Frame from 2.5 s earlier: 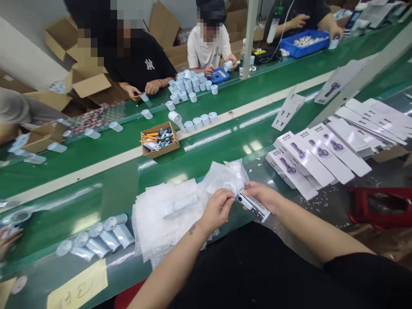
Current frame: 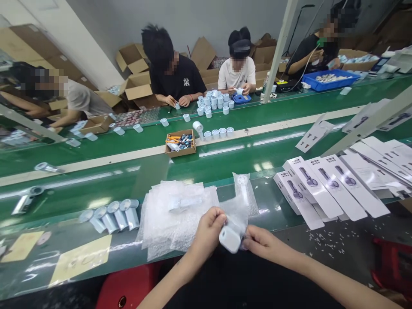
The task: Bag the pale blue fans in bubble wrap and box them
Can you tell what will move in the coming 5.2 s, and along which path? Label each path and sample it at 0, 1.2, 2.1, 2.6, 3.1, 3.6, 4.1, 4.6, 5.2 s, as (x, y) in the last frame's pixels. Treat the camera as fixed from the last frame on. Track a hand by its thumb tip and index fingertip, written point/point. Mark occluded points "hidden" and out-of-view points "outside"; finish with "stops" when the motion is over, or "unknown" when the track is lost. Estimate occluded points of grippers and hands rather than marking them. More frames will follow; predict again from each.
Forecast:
pale blue handheld fan: (232, 233) (254, 234) (256, 200) (256, 189) stops
bubble wrap bag: (234, 216) (235, 214) (251, 197) (257, 191) stops
pale blue handheld fan: (131, 213) (131, 213) (123, 217) (147, 205) (243, 224) (254, 225) (248, 229) (236, 234) (236, 242)
bubble wrap bag: hidden hidden hidden hidden (200, 216) (214, 209) (219, 215) (219, 213) (215, 211)
left hand: (225, 217)/(225, 224) (245, 236)/(245, 242) (135, 224)/(143, 223) (147, 210)/(150, 221) (208, 230)/(209, 233) (203, 206)/(204, 207) (224, 234)/(222, 223) (215, 213)/(219, 216) (227, 233)/(230, 235)
right hand: (244, 237)/(252, 243) (248, 225)/(255, 230) unknown

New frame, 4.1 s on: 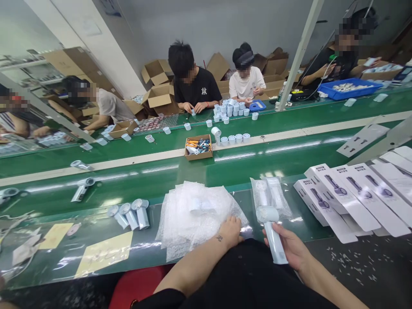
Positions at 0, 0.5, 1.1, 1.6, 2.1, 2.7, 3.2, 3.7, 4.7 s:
pale blue handheld fan: (273, 233) (263, 237) (263, 246) (275, 249) (253, 200) stops
bubble wrap bag: (239, 218) (243, 214) (241, 211) (273, 247) (254, 201) stops
pale blue handheld fan: (141, 213) (141, 213) (141, 213) (141, 213) (139, 212) (232, 221) (270, 237) (273, 232) (243, 235)
bubble wrap bag: hidden hidden hidden hidden hidden hidden (209, 235) (226, 209) (220, 226)
left hand: (244, 239)/(242, 227) (237, 215)/(240, 218) (253, 234)/(255, 237) (284, 270)/(285, 277) (141, 217)/(138, 220) (209, 253)/(212, 240) (205, 243)/(205, 247) (210, 197)/(210, 201) (224, 224)/(221, 226)
right hand: (268, 224)/(271, 225) (255, 229)/(251, 222) (255, 227)/(261, 228) (267, 226)/(258, 233) (251, 204)/(257, 191) (224, 208)/(222, 212) (264, 224)/(261, 228) (266, 216)/(261, 221) (234, 227)/(228, 222)

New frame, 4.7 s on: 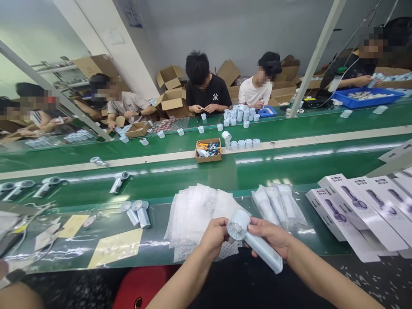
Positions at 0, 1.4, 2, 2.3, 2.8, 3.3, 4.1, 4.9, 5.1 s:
pale blue handheld fan: (255, 241) (292, 257) (289, 240) (275, 225) (276, 225) (260, 193) (310, 130) (309, 130) (316, 133)
bubble wrap bag: (232, 230) (280, 241) (269, 220) (273, 231) (265, 226) (248, 192) (296, 138) (295, 137) (304, 140)
white printed fan box: hidden hidden hidden hidden (351, 214) (343, 215) (297, 152) (301, 150) (305, 151)
left hand: (236, 228)/(233, 230) (260, 247)/(262, 251) (271, 241)/(273, 243) (269, 231)/(265, 231) (270, 251)/(268, 208) (247, 178)/(245, 177) (297, 136)/(287, 134) (294, 136)/(288, 134) (305, 141)/(301, 138)
right hand: (248, 232)/(241, 226) (282, 244)/(292, 251) (273, 222)/(279, 233) (287, 237)/(281, 235) (267, 235)/(263, 222) (386, 226)/(367, 215) (296, 145)/(292, 143) (300, 146)/(296, 145) (302, 146)/(299, 146)

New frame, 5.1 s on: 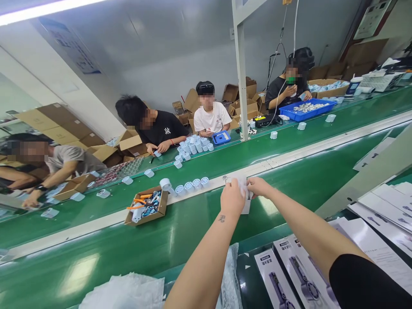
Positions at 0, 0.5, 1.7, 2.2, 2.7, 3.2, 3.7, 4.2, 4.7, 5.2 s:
pale blue handheld fan: hidden (232, 292) (165, 235) (194, 221) (188, 224) (192, 203) (216, 200) (224, 200) hidden hidden
bubble wrap bag: hidden (233, 298) (161, 238) (191, 223) (186, 225) (189, 203) (215, 201) (224, 200) hidden hidden
pale blue handheld fan: (196, 305) (196, 305) (196, 305) (196, 305) (196, 305) (196, 305) (196, 305) (196, 305) (195, 293) (173, 264)
bubble wrap bag: outside outside outside outside outside outside outside outside (195, 301) (169, 267)
white printed fan box: (245, 203) (247, 191) (265, 190) stops
white printed fan box: hidden (284, 300) (211, 226) (210, 215) (209, 208) (212, 212) (220, 209) (223, 202) (221, 217) (221, 217)
white printed fan box: hidden hidden hidden hidden hidden hidden hidden hidden (347, 308) (322, 290)
left hand: (240, 190)/(236, 186) (247, 288)/(250, 280) (148, 241)/(146, 238) (181, 229)/(176, 231) (181, 237)/(182, 233) (185, 209)/(183, 207) (212, 201)/(211, 194) (208, 244)/(216, 236) outside (150, 265)/(151, 260)
right hand: (245, 191)/(243, 190) (253, 180)/(249, 173) (213, 217)/(216, 212) unknown

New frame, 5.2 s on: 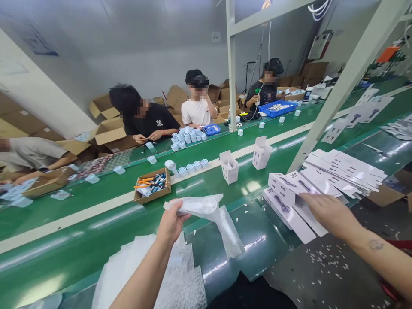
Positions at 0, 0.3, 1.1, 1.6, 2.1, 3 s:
pale blue handheld fan: (196, 206) (216, 205) (230, 208) (218, 180) hidden hidden
bubble wrap bag: (194, 206) (209, 207) (226, 207) (216, 177) hidden hidden
bubble-wrapped pale blue fan: (229, 232) (229, 232) (229, 232) (229, 232) (216, 215) (207, 213)
white printed fan box: (290, 193) (252, 203) (241, 204) (217, 178) (209, 174) (209, 174)
white printed fan box: hidden hidden (285, 211) (285, 211) (285, 211) (263, 192)
left hand: (184, 202)/(183, 200) (200, 195)/(201, 195) (241, 216)/(237, 209) (238, 246)/(243, 240) (222, 225)/(229, 216) (195, 208)/(193, 203)
right hand: (314, 206)/(296, 195) (252, 190)/(249, 183) (244, 204)/(238, 206) (216, 171)/(217, 171) (241, 176)/(239, 175) (269, 211)/(260, 201)

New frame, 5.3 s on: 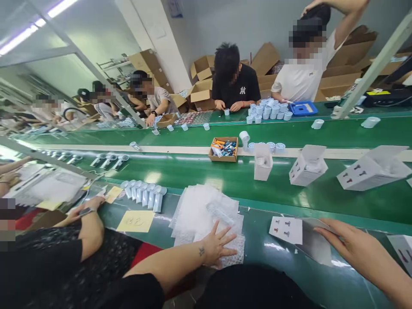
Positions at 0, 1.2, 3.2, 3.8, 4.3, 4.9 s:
bubble-wrapped pale blue fan: (222, 215) (211, 195) (249, 166) (255, 164) stops
pale blue handheld fan: (159, 198) (159, 198) (152, 197) (227, 213) (258, 264) (264, 249)
white printed fan box: hidden (258, 213) (249, 167) (255, 166) stops
left hand: (223, 267)/(239, 259) (209, 199)/(212, 194) (158, 204)/(157, 206) (214, 238)/(218, 237) (214, 244)/(220, 248) (221, 213)/(219, 206)

